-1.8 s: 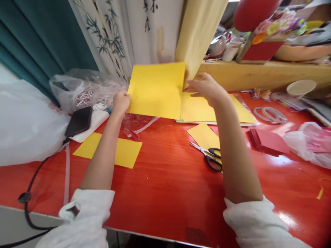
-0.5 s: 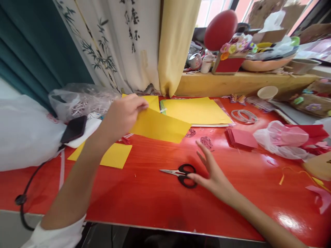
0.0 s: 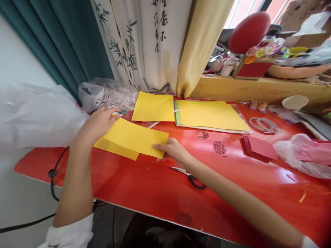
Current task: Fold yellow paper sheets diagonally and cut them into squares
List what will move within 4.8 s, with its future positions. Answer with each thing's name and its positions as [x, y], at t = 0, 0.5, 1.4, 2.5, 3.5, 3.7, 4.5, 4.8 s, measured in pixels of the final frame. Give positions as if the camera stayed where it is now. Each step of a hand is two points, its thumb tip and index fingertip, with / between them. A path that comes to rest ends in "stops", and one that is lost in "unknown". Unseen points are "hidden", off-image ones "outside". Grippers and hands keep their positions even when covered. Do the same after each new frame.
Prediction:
yellow paper offcut strip: [136, 137] [123, 144] [125, 142] [128, 128] [127, 145] stops
yellow paper offcut strip: [117, 149] [123, 150] [125, 144] [128, 130] [128, 146] stops
left hand: [120, 116]/[119, 114] [110, 135]/[103, 135] [117, 137]/[116, 131] [114, 131]/[109, 123] [113, 139]/[114, 133] [130, 136]/[130, 129] [135, 118]/[132, 110] [153, 122]/[153, 113]
right hand: [153, 146]/[152, 149] [137, 150]/[135, 149] [142, 148]/[140, 147] [148, 140]/[147, 131] [179, 138]/[176, 134] [165, 135]/[162, 132] [181, 114]/[178, 115] [190, 116]/[187, 118]

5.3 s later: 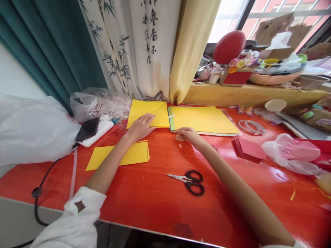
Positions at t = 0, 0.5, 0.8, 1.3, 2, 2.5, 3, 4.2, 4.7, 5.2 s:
large yellow paper sheet: [203, 119] [203, 119] [203, 119] [203, 119] [210, 112] [240, 130] [236, 182] [209, 189] stops
left hand: [155, 128]/[155, 117] [156, 123]/[155, 122] [159, 127]/[158, 122] [174, 131]/[174, 121] [185, 107]/[186, 107] [227, 147]/[221, 144] [190, 128]/[190, 124] [190, 131]/[190, 122] [193, 125]/[192, 120] [191, 129]/[191, 123]
right hand: [176, 130]/[175, 132] [175, 132]/[174, 133] [173, 132]/[172, 133] [208, 141]/[205, 143] [219, 134]/[213, 135] [248, 133]/[248, 128] [258, 174]/[245, 171] [206, 124]/[204, 126] [206, 124]/[203, 126] [232, 114]/[229, 118]

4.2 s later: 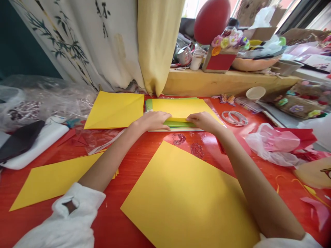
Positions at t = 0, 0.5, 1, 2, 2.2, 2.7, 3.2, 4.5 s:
green paper sheets: [176, 124] [176, 124] [176, 124] [176, 124] [176, 124] [192, 119] [192, 117] [185, 117]
left hand: [171, 129]/[171, 118] [173, 123]/[173, 116] [172, 127]/[172, 120] [172, 124]/[173, 121] [172, 124]/[173, 122] [172, 126]/[174, 118] [172, 125]/[174, 116] [175, 125]/[173, 119]
right hand: [188, 119]/[186, 121] [188, 120]/[186, 122] [215, 107]/[212, 111] [223, 111]/[219, 119] [224, 111]/[219, 119] [217, 113]/[220, 118] [219, 124]/[221, 119] [203, 115]/[212, 117]

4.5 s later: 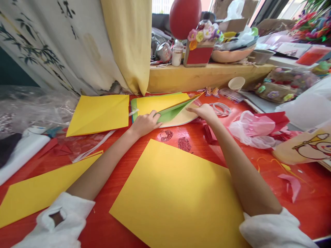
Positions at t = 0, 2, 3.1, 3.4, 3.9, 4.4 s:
colored paper stack with peach top sheet: [182, 118] [188, 132] [161, 75] [168, 78] [167, 77] [170, 78]
left hand: [161, 122]/[159, 117] [159, 98]/[161, 94] [127, 61]/outside [141, 77]/[103, 0] [144, 81]/[105, 11] [146, 84]/[115, 20]

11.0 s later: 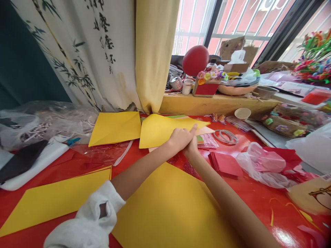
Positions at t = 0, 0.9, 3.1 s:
colored paper stack with peach top sheet: [199, 131] [248, 105] [183, 147]
large yellow paper sheets: [168, 130] [258, 88] [177, 132]
right hand: [193, 127]/[185, 130] [262, 104]/[283, 87] unknown

